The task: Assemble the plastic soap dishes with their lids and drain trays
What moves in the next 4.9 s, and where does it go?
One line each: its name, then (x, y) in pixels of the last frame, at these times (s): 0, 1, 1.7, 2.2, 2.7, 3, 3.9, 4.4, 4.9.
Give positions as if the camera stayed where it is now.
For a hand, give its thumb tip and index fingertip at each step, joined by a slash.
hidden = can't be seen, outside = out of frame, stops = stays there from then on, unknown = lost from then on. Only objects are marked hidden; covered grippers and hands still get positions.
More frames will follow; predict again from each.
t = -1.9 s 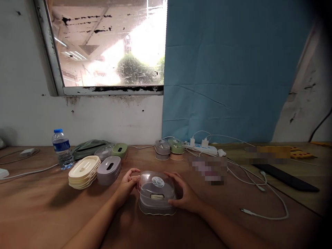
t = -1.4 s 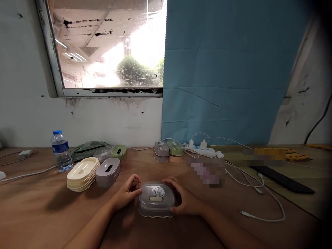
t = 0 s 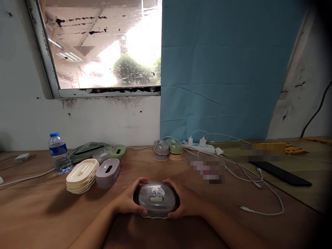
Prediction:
clear lid with round sticker: (156, 196) (156, 197) (156, 197) (152, 182) (140, 158) (143, 153) (146, 151) stops
gray soap dish with cream base: (156, 201) (156, 203) (156, 203) (152, 187) (140, 162) (143, 156) (146, 154) stops
left hand: (145, 216)/(147, 181) (145, 219)/(148, 182) (145, 219)/(149, 181) (135, 184)/(134, 172) (130, 179)/(130, 175) (131, 181)/(131, 177) (131, 181)/(132, 178) (113, 172)/(111, 163) (114, 173)/(113, 163)
right hand: (172, 220)/(163, 183) (172, 223)/(162, 186) (172, 224)/(162, 184) (170, 197)/(158, 192) (144, 169)/(141, 168) (142, 168)/(140, 161) (145, 166)/(145, 163) (144, 172)/(142, 171) (172, 199)/(164, 196)

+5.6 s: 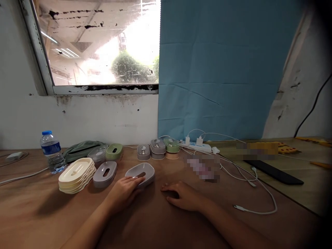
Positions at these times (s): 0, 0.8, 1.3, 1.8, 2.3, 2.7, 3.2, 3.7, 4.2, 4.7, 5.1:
gray slotted soap dish body: (140, 175) (150, 187) (150, 188) (150, 187) (150, 188) (158, 197) (171, 170) (160, 185) (154, 192) (152, 193) (150, 194)
cream drain tray: (76, 170) (76, 170) (76, 169) (76, 169) (119, 161) (131, 173) (152, 193) (151, 201) (149, 206) (150, 208) (149, 209)
left hand: (138, 189)/(145, 179) (138, 197)/(144, 179) (87, 169)/(82, 163) (84, 168)/(83, 162) (121, 173)/(125, 167) (132, 181)/(134, 172) (146, 206)/(148, 191) (138, 188)/(136, 181) (136, 187)/(135, 173) (139, 207)/(139, 175) (138, 210)/(139, 177)
right hand: (169, 198)/(160, 190) (169, 200)/(163, 190) (169, 198)/(163, 192) (169, 197)/(163, 192) (167, 205)/(157, 187) (173, 214)/(165, 200) (179, 187)/(176, 175) (166, 202)/(166, 183) (163, 211)/(160, 186) (162, 213)/(159, 183) (163, 216)/(158, 185)

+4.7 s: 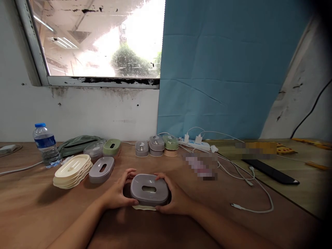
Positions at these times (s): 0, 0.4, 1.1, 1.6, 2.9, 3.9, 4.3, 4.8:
clear lid with round sticker: (93, 149) (93, 149) (93, 149) (93, 149) hidden (133, 157) (146, 174) (149, 184)
left hand: (136, 204)/(136, 171) (135, 206)/(136, 173) (134, 208)/(136, 176) (133, 211)/(137, 178) unknown
right hand: (160, 210)/(157, 180) (160, 213)/(156, 182) (163, 215)/(154, 184) (162, 216)/(153, 185) unknown

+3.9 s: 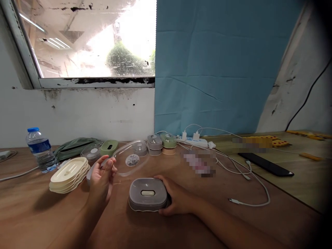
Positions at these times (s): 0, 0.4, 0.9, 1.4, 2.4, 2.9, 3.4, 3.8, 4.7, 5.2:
clear lid with round sticker: (129, 158) (142, 174) (146, 185) (148, 183) (147, 188) stops
left hand: (112, 160)/(107, 156) (122, 170)/(121, 165) (129, 174)/(129, 171) (130, 176)/(127, 167) (134, 184)/(130, 175) (134, 184)/(131, 175) (135, 184)/(131, 176) (134, 186)/(135, 178) (139, 209)/(137, 176) (139, 210)/(136, 175)
right hand: (164, 216)/(154, 178) (162, 207)/(162, 166) (162, 201)/(158, 172) (163, 198)/(162, 167) (162, 204)/(158, 173) (162, 204)/(158, 176) (163, 207)/(158, 177) (164, 209)/(157, 176) unknown

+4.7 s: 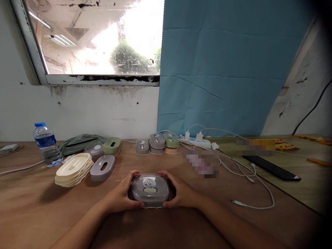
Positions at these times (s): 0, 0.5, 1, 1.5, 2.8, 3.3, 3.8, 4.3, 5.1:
gray slotted soap dish body: (150, 193) (150, 193) (150, 193) (150, 193) (151, 193) (158, 169) (136, 151) (134, 143) (142, 141)
clear lid with round sticker: (150, 187) (150, 187) (150, 188) (150, 187) (151, 188) (159, 164) (136, 148) (133, 140) (142, 138)
left hand: (142, 206)/(140, 173) (141, 207)/(139, 173) (141, 206)/(139, 173) (139, 208)/(140, 174) (140, 206)/(140, 175) (139, 180)/(136, 172) (138, 155)/(130, 152) (128, 148)/(130, 146) (136, 144)/(133, 139)

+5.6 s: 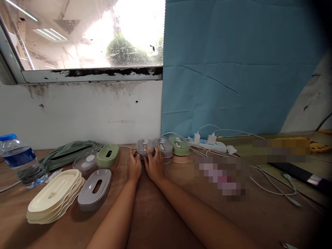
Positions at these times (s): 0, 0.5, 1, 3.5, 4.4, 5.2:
green slotted soap dish body: (108, 154) (108, 154) (109, 154) (175, 203) (171, 216) (171, 222)
cream drain tray: (55, 190) (55, 190) (55, 190) hidden (166, 244) (170, 245)
left hand: (138, 154)/(134, 147) (130, 163)/(128, 153) (112, 162)/(112, 153) unknown
right hand: (147, 157)/(146, 147) (154, 178)/(151, 175) outside (190, 245)/(182, 202) (186, 248)/(180, 204) outside/(176, 197)

